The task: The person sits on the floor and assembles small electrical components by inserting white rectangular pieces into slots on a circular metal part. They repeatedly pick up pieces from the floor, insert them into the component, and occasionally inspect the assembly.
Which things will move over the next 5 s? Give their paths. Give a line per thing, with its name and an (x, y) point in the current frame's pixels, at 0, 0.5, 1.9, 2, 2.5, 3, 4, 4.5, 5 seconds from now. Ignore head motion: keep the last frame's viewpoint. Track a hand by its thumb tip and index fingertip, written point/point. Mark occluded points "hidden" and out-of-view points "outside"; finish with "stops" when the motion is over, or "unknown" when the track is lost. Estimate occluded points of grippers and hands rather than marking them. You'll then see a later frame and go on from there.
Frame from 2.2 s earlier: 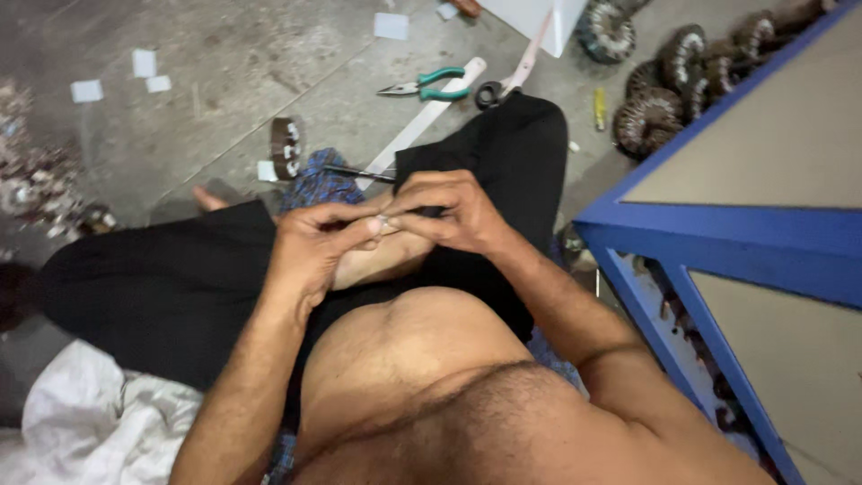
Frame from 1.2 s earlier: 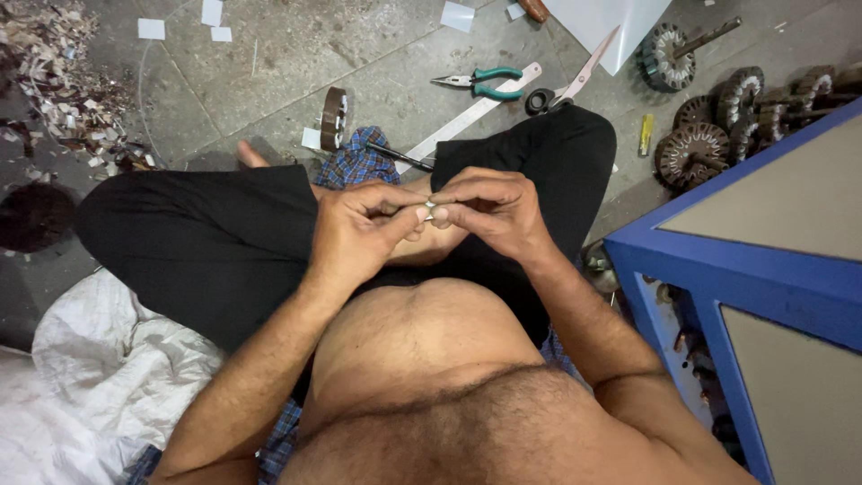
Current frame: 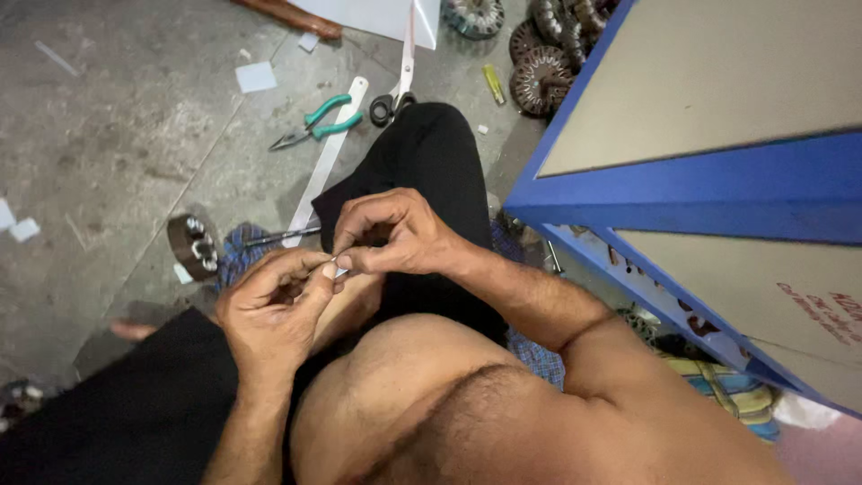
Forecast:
small white insulation paper piece: (339, 269) hidden (264, 64) (265, 69) (263, 66) (262, 76) (259, 69) stops
round stator with shaft and white inserts: (550, 16) (550, 16) hidden hidden (532, 11) (514, 1) outside stops
round stator with shaft and white inserts: (575, 36) (575, 36) (575, 36) (575, 36) (575, 36) (575, 36) (575, 36) outside outside
left hand: (330, 266)/(324, 256) (289, 173)/(286, 172) (256, 64)/(245, 78) (256, 69)/(242, 82) (253, 64)/(244, 75) (253, 73)/(243, 84) (249, 67)/(238, 82) stops
right hand: (342, 264)/(342, 254) (478, 25)/(508, 20) (571, 0)/(611, 17) (575, 7)/(609, 25) (558, 3)/(570, 10) (554, 3)/outside (578, 2)/(594, 15) outside outside

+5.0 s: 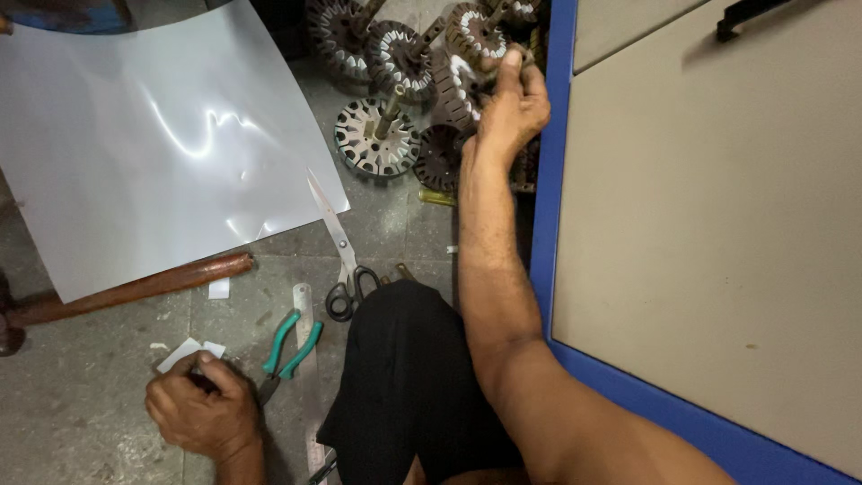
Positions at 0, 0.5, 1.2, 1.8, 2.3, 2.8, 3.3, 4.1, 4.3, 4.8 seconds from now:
small white insulation paper piece: (213, 349) (213, 355) (211, 383) (205, 395) (199, 403) outside outside hidden hidden outside
round stator with shaft and white inserts: (400, 61) (400, 61) (330, 132) (265, 212) (280, 342) outside outside outside outside outside
round stator with shaft and white inserts: (458, 89) (450, 122) stops
left hand: (203, 361)/(197, 374) (201, 366)/(196, 375) (204, 387)/(192, 391) (200, 402)/(188, 405) (179, 412)/(182, 407) outside outside unknown
right hand: (511, 59)/(508, 54) (467, 40)/(489, 19) (413, 72)/(395, 58) (345, 131)/(330, 101) (344, 270)/(313, 218) outside unknown

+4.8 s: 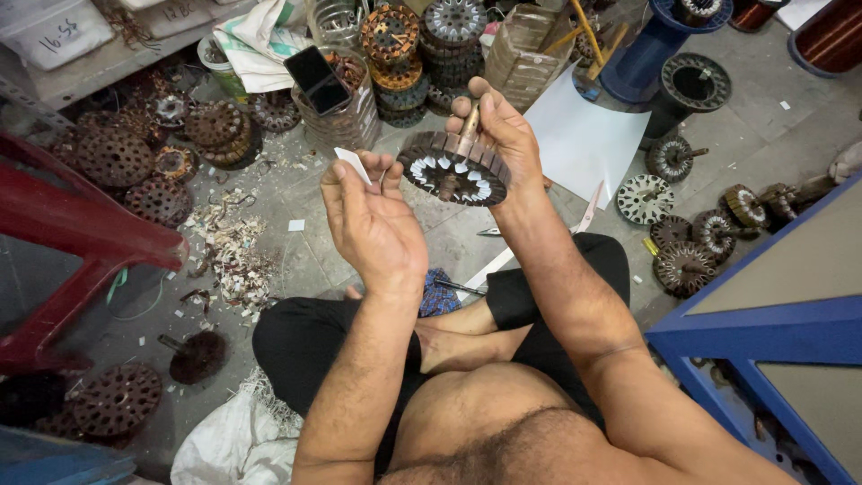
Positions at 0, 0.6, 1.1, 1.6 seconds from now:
small white insulation paper piece: (353, 164) (359, 164) (367, 169) (382, 183)
round stator with shaft and white inserts: (454, 168) (455, 177) (438, 188) (441, 215)
left hand: (338, 172)/(349, 165) (343, 171)/(355, 165) (352, 174)/(371, 167) (370, 188)/(391, 182)
right hand: (490, 101)/(475, 85) (503, 97)/(486, 84) (470, 155)/(457, 135) (446, 205)/(438, 170)

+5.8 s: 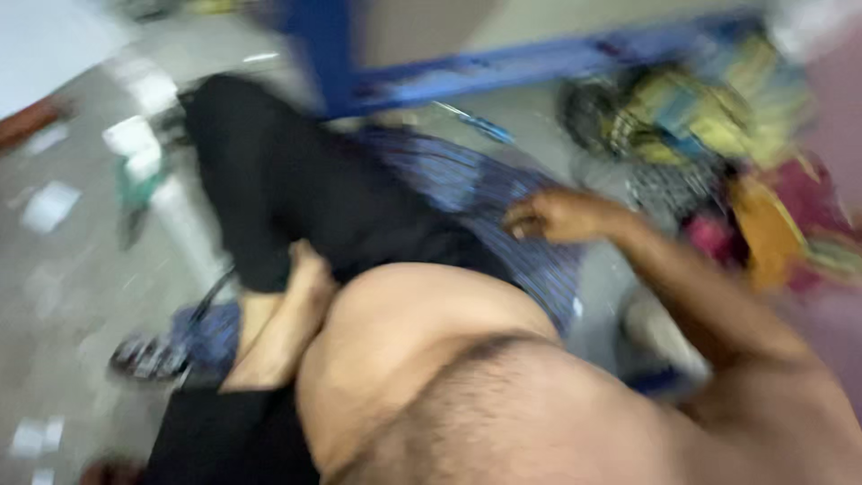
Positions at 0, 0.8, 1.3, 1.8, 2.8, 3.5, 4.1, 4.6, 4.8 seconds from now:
small white insulation paper piece: hidden (228, 373) (281, 350) (253, 381) (202, 402) (134, 406) outside outside outside
right hand: (515, 237)/(504, 225) (187, 376)/(180, 373) outside outside outside outside outside outside outside

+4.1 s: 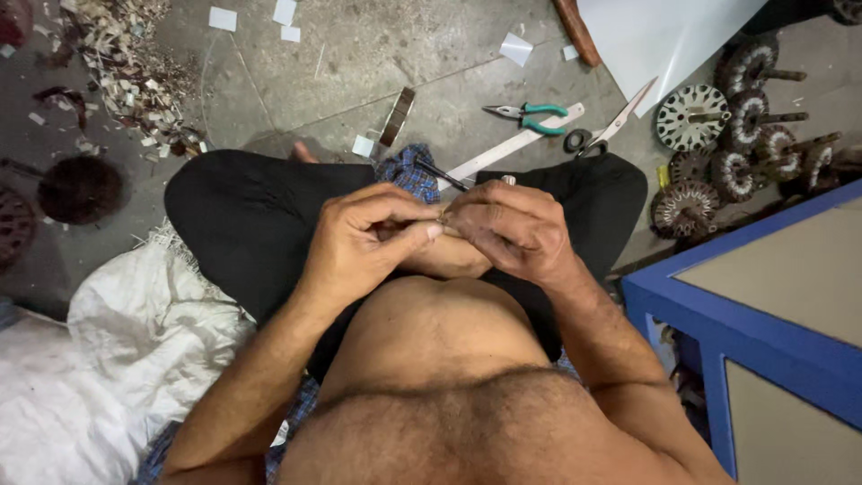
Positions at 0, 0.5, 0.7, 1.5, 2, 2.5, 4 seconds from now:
small white insulation paper piece: (440, 222) (457, 232) (465, 239) (488, 231) (483, 229) (492, 238) (508, 230)
left hand: (432, 229)/(428, 213) (445, 234)/(447, 218) (453, 234)/(456, 223) (473, 235)/(479, 218) (471, 233)/(477, 217) (475, 238)/(477, 224) (482, 233)/(488, 220)
right hand: (454, 226)/(456, 211) (469, 235)/(470, 222) (474, 237)/(477, 225) (503, 229)/(508, 221) (495, 235)/(497, 221) (498, 236)/(505, 229) (509, 234)/(513, 223)

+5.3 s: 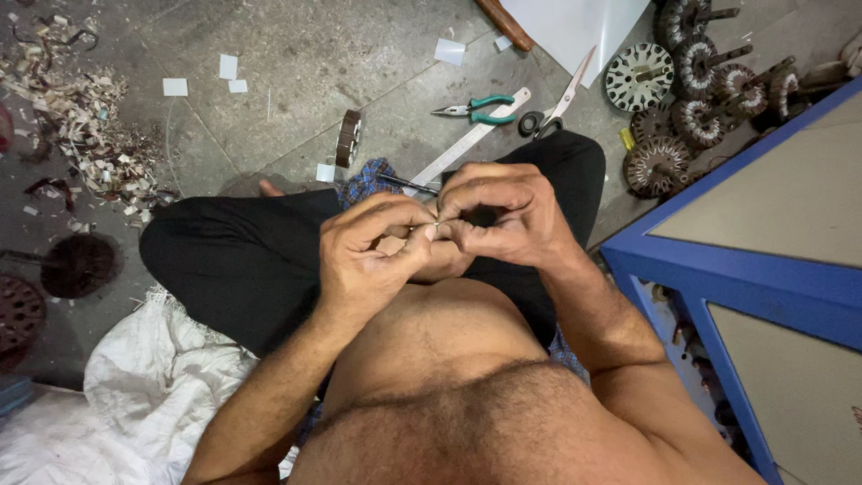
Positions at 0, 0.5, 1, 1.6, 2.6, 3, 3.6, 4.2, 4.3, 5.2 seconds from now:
small white insulation paper piece: (436, 224) (437, 223) (432, 224) (416, 133) (409, 118) (410, 116) (413, 120) (411, 119) (413, 121) (425, 159)
teal-handled pliers: (477, 110) (477, 110) (477, 110) (465, 119) (444, 114) (442, 115) (447, 123) (449, 115) (452, 108) (458, 113)
left hand: (429, 226)/(423, 214) (425, 230)/(420, 217) (415, 233)/(411, 220) (412, 148)/(410, 144) (413, 139)/(415, 128) (412, 141)/(413, 129) (412, 132)/(410, 132) (410, 136)/(410, 130) (410, 138)/(410, 133) (420, 153)/(415, 144)
right hand: (448, 228)/(446, 214) (446, 227)/(449, 213) (454, 224)/(455, 211) (467, 132)/(463, 112) (437, 126)/(429, 118) (438, 128)/(429, 118) (444, 135)/(437, 128) (441, 127)/(437, 119) (442, 120)/(439, 111) (433, 161)/(437, 155)

